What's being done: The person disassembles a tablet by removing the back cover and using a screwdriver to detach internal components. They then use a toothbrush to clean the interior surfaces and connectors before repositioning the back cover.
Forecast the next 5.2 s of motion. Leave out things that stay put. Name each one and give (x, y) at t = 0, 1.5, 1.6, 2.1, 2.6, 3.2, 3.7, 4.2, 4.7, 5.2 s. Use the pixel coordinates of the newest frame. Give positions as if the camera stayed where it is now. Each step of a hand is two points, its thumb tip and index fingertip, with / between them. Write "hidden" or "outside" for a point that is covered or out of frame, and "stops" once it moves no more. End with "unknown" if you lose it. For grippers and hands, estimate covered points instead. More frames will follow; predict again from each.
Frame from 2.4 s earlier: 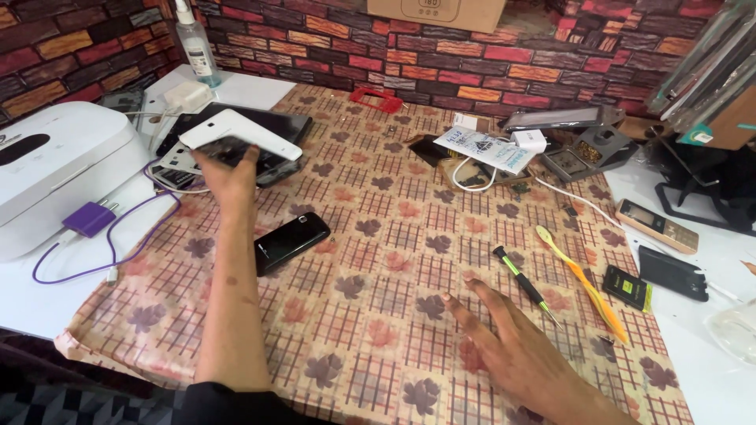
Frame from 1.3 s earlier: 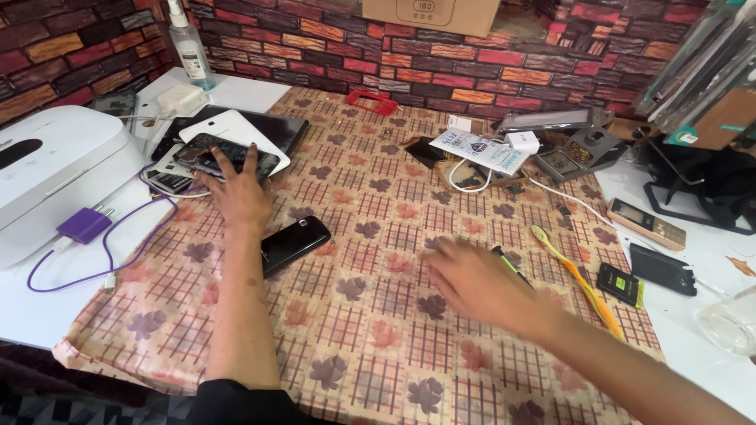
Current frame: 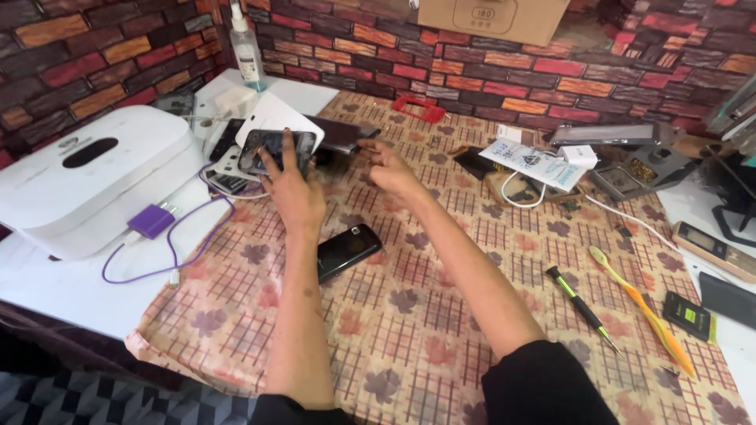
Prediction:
gray tablet back cover: (337, 133) (507, 181) (558, 206) (648, 388) (573, 396) (667, 330) (571, 306) (609, 301) stops
tablet body with exposed battery: hidden (465, 217) (497, 237) (577, 409) (508, 415) (557, 414) (557, 414) (566, 410) (566, 395) (566, 395)
black and green screwdriver: (581, 307) (581, 307) (581, 307) (581, 307) (615, 318) (493, 199) (488, 180) (503, 186) (532, 213) (629, 303)
white phone back cover: (279, 120) (283, 139) (284, 143) (311, 155) stops
black disassembled smartphone: (278, 152) (276, 164) (279, 171) (305, 187) stops
left hand: (312, 166)/(285, 132) (327, 184)/(297, 147) (331, 186)/(293, 148) (471, 237)/(463, 207) (564, 308)/(596, 289) (467, 198)/(480, 193) (453, 174)/(470, 174) (466, 178)/(486, 179) (495, 198)/(517, 202) (611, 285)/(619, 279)
right hand: (369, 175)/(353, 142) (551, 225)/(547, 193) (603, 253)/(596, 224) outside outside outside (628, 303)/(617, 278) outside/(606, 386) (634, 398)/(639, 325) (629, 335)/(626, 289)

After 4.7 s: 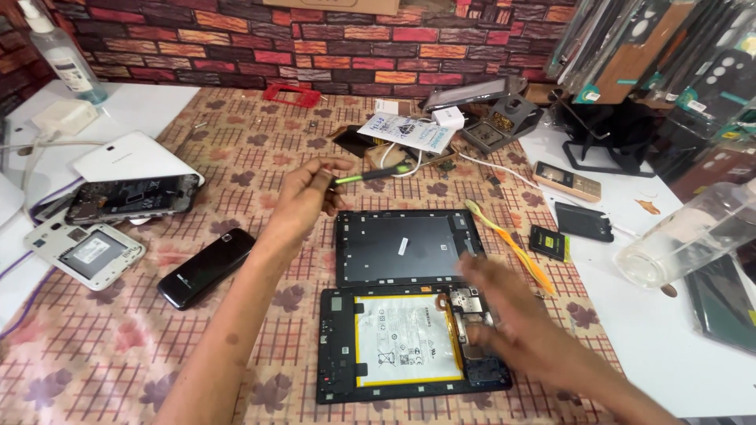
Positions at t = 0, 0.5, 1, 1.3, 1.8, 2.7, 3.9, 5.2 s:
black and green screwdriver: (360, 177) (445, 243) (486, 239) (480, 242) (480, 247) (476, 251) (477, 251) (498, 246)
left hand: (325, 169)/(350, 169) (428, 230)/(437, 222) (443, 297)/(443, 293) (442, 299)/(440, 292) (433, 283)/(438, 277) (437, 291)/(448, 287) (434, 289)/(445, 283) (435, 290)/(446, 279)
right hand: (464, 328)/(459, 261) (458, 271)/(445, 231) (474, 268)/(499, 202) (468, 269)/(495, 206) (461, 270)/(491, 209) (472, 270)/(486, 225) (480, 264)/(490, 234) (501, 252)/(522, 217)

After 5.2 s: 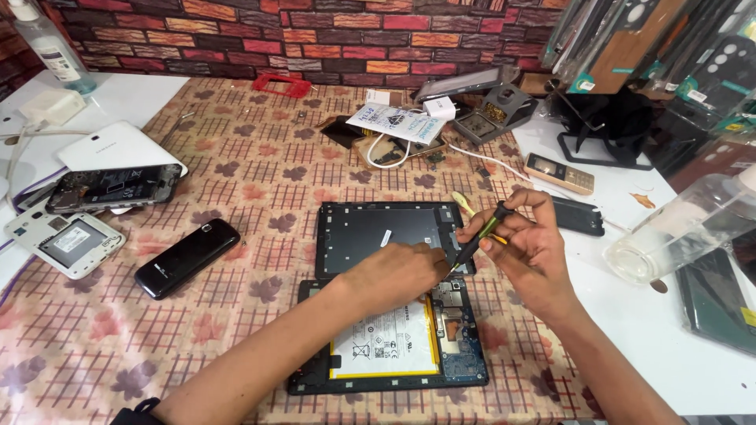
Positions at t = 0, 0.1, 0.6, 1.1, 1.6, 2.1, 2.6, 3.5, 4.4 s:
black and green screwdriver: (478, 238) (478, 237) (473, 243) (468, 249) (469, 251) (469, 252) (465, 255) (466, 251) (470, 250)
left hand: (418, 283)/(429, 272) (422, 279)/(432, 271) (425, 273)/(425, 265) (393, 254)/(400, 245) (399, 258)/(408, 252) (428, 278)/(434, 273) (431, 290)/(434, 284) stops
right hand: (482, 245)/(503, 209) (482, 244)/(504, 208) (478, 244)/(496, 209) (470, 254)/(486, 220) (463, 255)/(489, 222) (467, 255)/(493, 222) (467, 270)/(481, 230) (468, 263)/(480, 228) (476, 259)/(486, 225)

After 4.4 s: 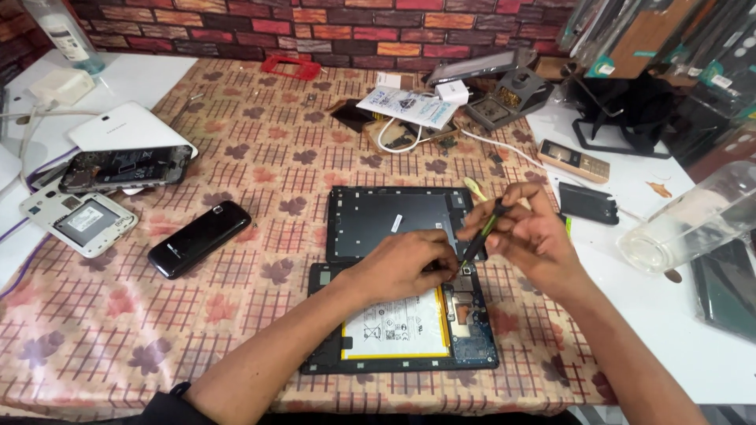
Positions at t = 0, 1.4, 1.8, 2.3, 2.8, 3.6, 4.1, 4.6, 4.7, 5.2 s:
black and green screwdriver: (482, 235) (496, 223) (496, 236) (491, 245) (490, 244) (497, 245) stops
left hand: (445, 277)/(448, 273) (452, 274)/(450, 268) (433, 255)/(442, 239) (402, 233)/(407, 224) (398, 232)/(407, 225) (458, 292)/(467, 285) stops
right hand: (488, 245)/(500, 211) (498, 229)/(523, 187) (496, 243)/(513, 201) (494, 252)/(504, 212) (492, 253)/(504, 214) (494, 255)/(517, 212) stops

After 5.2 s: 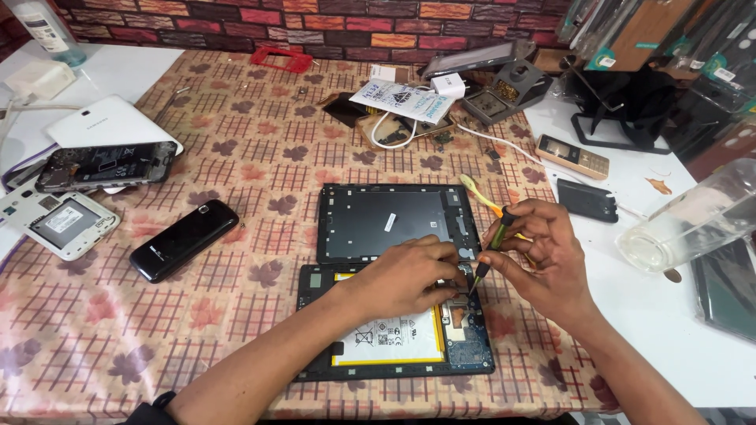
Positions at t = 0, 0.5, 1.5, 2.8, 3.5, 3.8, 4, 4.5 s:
black and green screwdriver: (493, 248) (494, 247) (495, 250) (495, 256) (495, 247) (497, 249) (501, 246) (513, 245)
right hand: (488, 255)/(514, 209) (489, 255)/(517, 210) (484, 267)/(518, 222) (498, 272)/(517, 227) (492, 268)/(512, 214) (494, 260)/(515, 214) (507, 254)/(526, 212) (518, 257)/(540, 208)

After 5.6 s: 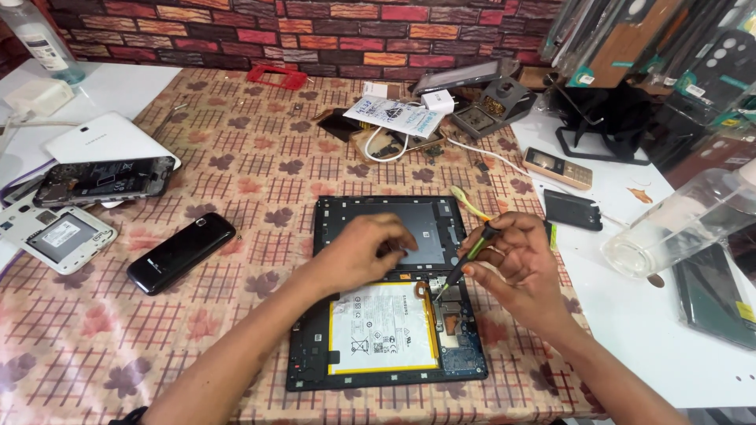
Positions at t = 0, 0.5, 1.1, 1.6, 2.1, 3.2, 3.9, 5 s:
left hand: (400, 255)/(411, 251) (409, 290)/(424, 294) (410, 289)/(424, 294) (410, 288)/(423, 294) (409, 290)/(425, 293) (409, 290)/(424, 295) (422, 311)/(424, 294) (435, 327)/(427, 291)
right hand: (471, 268)/(494, 227) (469, 270)/(494, 228) (469, 270)/(493, 227) (466, 271)/(492, 230) (444, 270)/(477, 226) (450, 285)/(477, 243) (458, 279)/(483, 233) (463, 275)/(486, 232)

